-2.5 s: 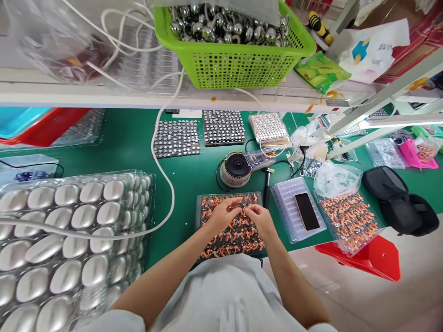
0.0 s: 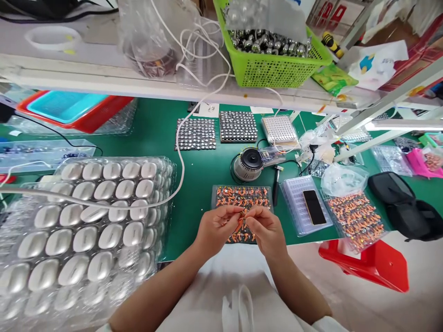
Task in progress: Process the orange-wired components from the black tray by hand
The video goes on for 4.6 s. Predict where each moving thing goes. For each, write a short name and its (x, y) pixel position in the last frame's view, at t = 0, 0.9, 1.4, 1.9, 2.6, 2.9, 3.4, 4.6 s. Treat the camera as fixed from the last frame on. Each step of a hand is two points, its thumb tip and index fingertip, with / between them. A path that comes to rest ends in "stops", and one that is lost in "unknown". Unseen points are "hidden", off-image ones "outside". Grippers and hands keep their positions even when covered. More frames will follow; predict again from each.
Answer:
small orange-wired component: (241, 219) (243, 221) (241, 217) (240, 219) (242, 217) (241, 220) (237, 222) (257, 211)
left hand: (239, 215)/(243, 212) (239, 217)/(245, 210) (242, 223)/(243, 213) (237, 222)/(234, 216) (238, 222)/(240, 219) (238, 223)/(239, 221) (234, 223)/(234, 226) (258, 210)/(258, 212)
right hand: (248, 218)/(248, 217) (245, 213)/(247, 214) (243, 212)/(246, 206) (244, 222)/(242, 217) (248, 217)/(247, 218) (245, 220)/(245, 221) (240, 226)/(241, 220) (259, 210)/(258, 205)

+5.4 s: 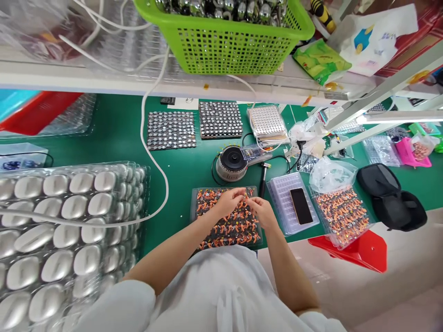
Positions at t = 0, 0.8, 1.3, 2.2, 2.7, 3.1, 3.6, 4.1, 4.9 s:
small orange-wired component: hidden (198, 219) (181, 223) (198, 245) (211, 259) (212, 253) (210, 246) (211, 246) (207, 251)
left hand: (242, 197)/(246, 190) (189, 227)/(194, 221) (180, 225)/(187, 221) (197, 239)/(202, 233) (210, 251)/(215, 246) (208, 250)/(215, 241) (205, 248)/(213, 239) (205, 252)/(213, 240) (202, 256)/(195, 254)
right hand: (247, 199)/(247, 204) (208, 215)/(210, 215) (216, 157)/(212, 155) (221, 239)/(220, 228) (219, 264)/(220, 259) (215, 252)/(217, 252) (214, 243)/(215, 244) (214, 244)/(215, 245) (210, 251)/(211, 249)

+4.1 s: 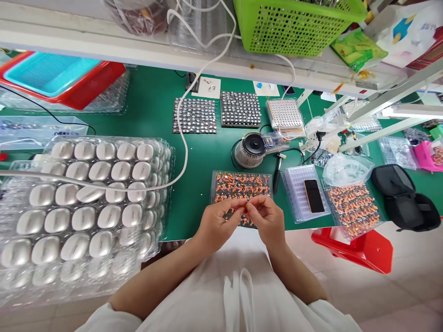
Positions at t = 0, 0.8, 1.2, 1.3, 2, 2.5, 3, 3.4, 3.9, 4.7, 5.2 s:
small orange-wired component: (246, 207) (244, 208) (244, 205) (244, 205) (239, 225) (245, 224) (272, 187) (267, 179) hidden hidden hidden
left hand: (242, 210)/(247, 203) (241, 211)/(235, 209) (241, 211)/(244, 207) (241, 211)/(243, 208) (241, 220)/(238, 218) (251, 218)/(241, 211) (247, 199)/(238, 200) (240, 196)/(233, 198) (230, 194)/(225, 196) (219, 194)/(216, 197) (219, 190)/(217, 188)
right hand: (249, 205)/(249, 206) (247, 208)/(248, 207) (247, 207)/(247, 205) (247, 208)/(246, 205) (241, 228)/(239, 207) (248, 225)/(244, 203) (271, 182)/(270, 184) (265, 175)/(266, 174) (261, 148)/(259, 145) (245, 143)/(246, 146) (256, 205)/(252, 200)

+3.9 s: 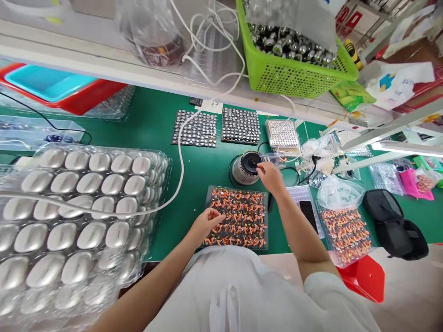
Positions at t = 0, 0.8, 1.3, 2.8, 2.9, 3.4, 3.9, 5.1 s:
small orange-wired component: hidden hidden hidden hidden hidden hidden (217, 222) (229, 246)
left hand: (225, 215)/(219, 217) (213, 214)/(210, 216) (213, 207)/(212, 205) (215, 219)/(217, 217) (213, 220)/(214, 218) (206, 222)/(206, 222) (213, 229)/(216, 231) (227, 242)/(231, 234)
right hand: (259, 169)/(257, 165) (244, 163)/(244, 166) (251, 227)/(247, 222) (222, 209)/(222, 204) (221, 208)/(221, 202) (220, 202)/(215, 196) (220, 221)/(218, 210) (234, 237)/(236, 221)

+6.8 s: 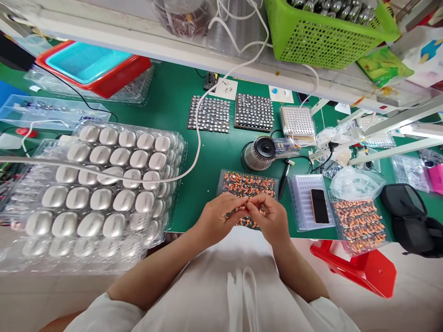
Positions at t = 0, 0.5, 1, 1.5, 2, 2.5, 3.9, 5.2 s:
small orange-wired component: (247, 205) (246, 204) (244, 204) (247, 201) (243, 200) (240, 207) (230, 198) hidden
left hand: (246, 212)/(253, 200) (246, 213)/(252, 197) (244, 213)/(245, 197) (244, 213)/(248, 208) (241, 205)/(242, 203) (236, 204)/(237, 206) (230, 199)/(232, 201) (239, 193)/(241, 193)
right hand: (249, 204)/(249, 207) (248, 202)/(247, 201) (245, 204)/(245, 205) (250, 199)/(250, 200) (246, 201)/(245, 201) (244, 206)/(240, 202) (231, 199)/(230, 195) (240, 194)/(240, 194)

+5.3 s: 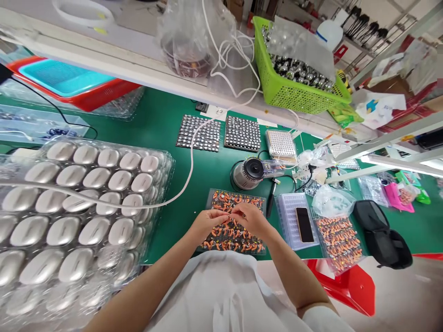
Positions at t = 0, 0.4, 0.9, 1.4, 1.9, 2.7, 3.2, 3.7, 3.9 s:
small orange-wired component: (228, 216) (220, 215) (209, 204) (235, 222) (244, 233) stops
left hand: (228, 217)/(230, 216) (219, 213)/(220, 217) (209, 202)/(211, 202) (235, 217)/(237, 213) (240, 230)/(244, 225) (241, 236)/(248, 228) (240, 235)/(244, 230) (241, 236)/(234, 228) (239, 236)/(236, 235)
right hand: (234, 213)/(233, 214) (246, 156)/(243, 153) (244, 158)/(245, 159) (245, 228)/(244, 226) (248, 232)/(247, 232) (246, 229)/(247, 231) (247, 232)/(244, 223) (246, 235)/(246, 233) (247, 234)/(247, 235)

